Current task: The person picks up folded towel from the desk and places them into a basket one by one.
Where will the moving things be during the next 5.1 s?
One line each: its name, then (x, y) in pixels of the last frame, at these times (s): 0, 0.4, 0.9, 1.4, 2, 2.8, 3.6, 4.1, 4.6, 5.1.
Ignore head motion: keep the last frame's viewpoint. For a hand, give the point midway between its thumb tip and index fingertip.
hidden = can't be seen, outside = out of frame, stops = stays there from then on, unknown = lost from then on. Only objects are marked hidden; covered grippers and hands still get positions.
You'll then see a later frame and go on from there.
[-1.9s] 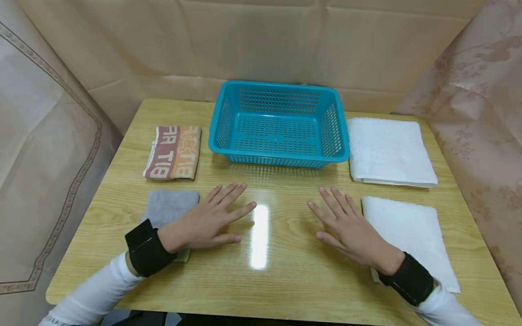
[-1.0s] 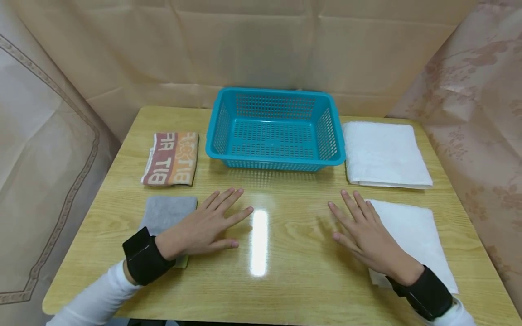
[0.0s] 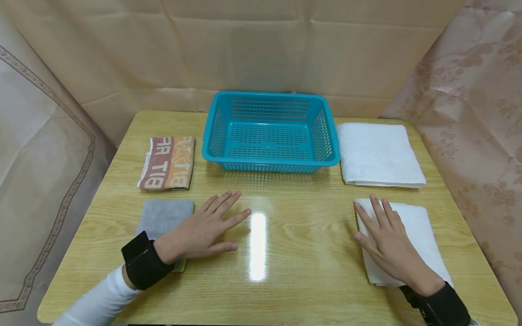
right hand: (356, 218) (367, 219) (378, 218) (389, 219) (397, 222) (403, 226) (402, 228) stops

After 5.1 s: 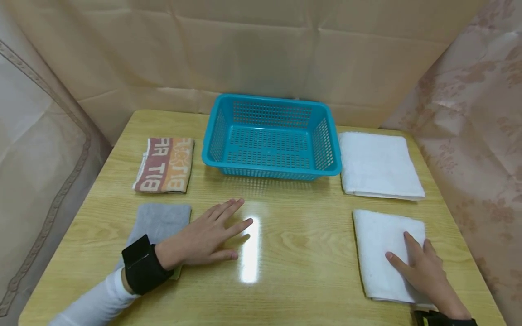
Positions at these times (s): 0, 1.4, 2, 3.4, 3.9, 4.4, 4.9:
folded white towel: (396, 256) (381, 256) (376, 258) (365, 255) (361, 254) (358, 253) (355, 253)
right hand: (399, 241) (384, 242) (379, 243) (369, 241) stops

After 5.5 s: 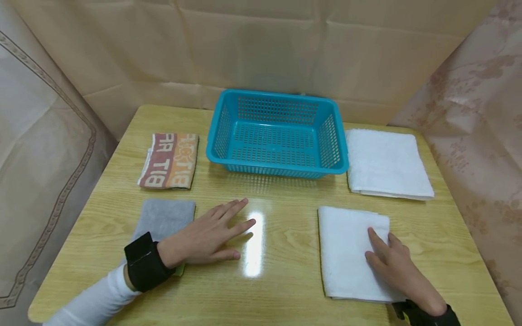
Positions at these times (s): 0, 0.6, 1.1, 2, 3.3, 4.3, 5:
folded white towel: (358, 254) (354, 254) (352, 254) (349, 251) (339, 247) (333, 246) (329, 244)
right hand: (369, 241) (364, 240) (362, 240) (359, 239) (348, 235) (342, 233) (340, 231)

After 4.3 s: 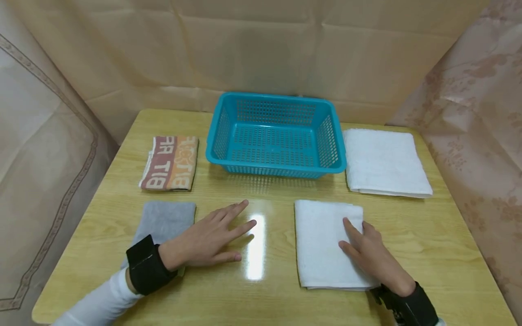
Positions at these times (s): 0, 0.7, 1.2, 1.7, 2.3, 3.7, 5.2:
folded white towel: (333, 244) (328, 243) (326, 241) (322, 240) (318, 237) (305, 234) (295, 231)
right hand: (342, 232) (339, 230) (337, 229) (333, 227) (328, 224) (316, 220) (313, 214)

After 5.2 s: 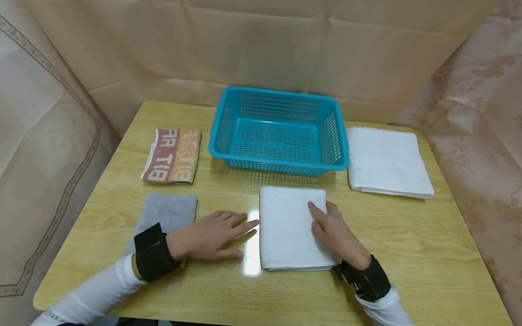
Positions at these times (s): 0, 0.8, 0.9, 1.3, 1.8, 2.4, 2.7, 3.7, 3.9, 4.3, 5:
folded white towel: (295, 227) (293, 228) (292, 228) (288, 229) (289, 230) (288, 226) (286, 225) (282, 226) (282, 226) (281, 227) (279, 229)
left hand: (251, 238) (247, 245) (246, 245) (249, 235) (255, 228) (266, 218) (263, 204) (263, 213) (261, 212) (258, 201) (262, 218)
right hand: (314, 211) (311, 213) (311, 214) (309, 218) (312, 220) (312, 215) (309, 216) (308, 213) (308, 211) (303, 212) (295, 224)

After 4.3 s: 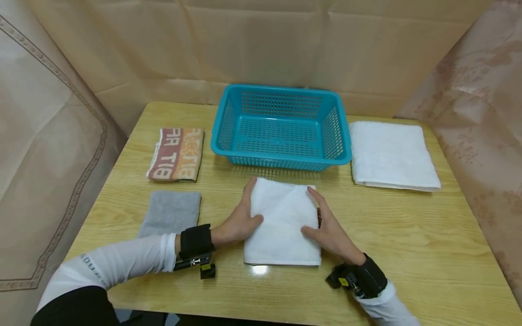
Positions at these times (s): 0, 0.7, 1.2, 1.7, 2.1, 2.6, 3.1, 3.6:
folded white towel: (283, 222) (281, 224) (282, 225) (283, 220) (285, 212) (286, 195) (286, 178) (287, 163)
left hand: (259, 197) (264, 214) (263, 213) (263, 208) (264, 199) (263, 183) (264, 169) (267, 158)
right hand: (305, 208) (297, 219) (299, 221) (302, 218) (305, 211) (308, 195) (307, 177) (306, 163)

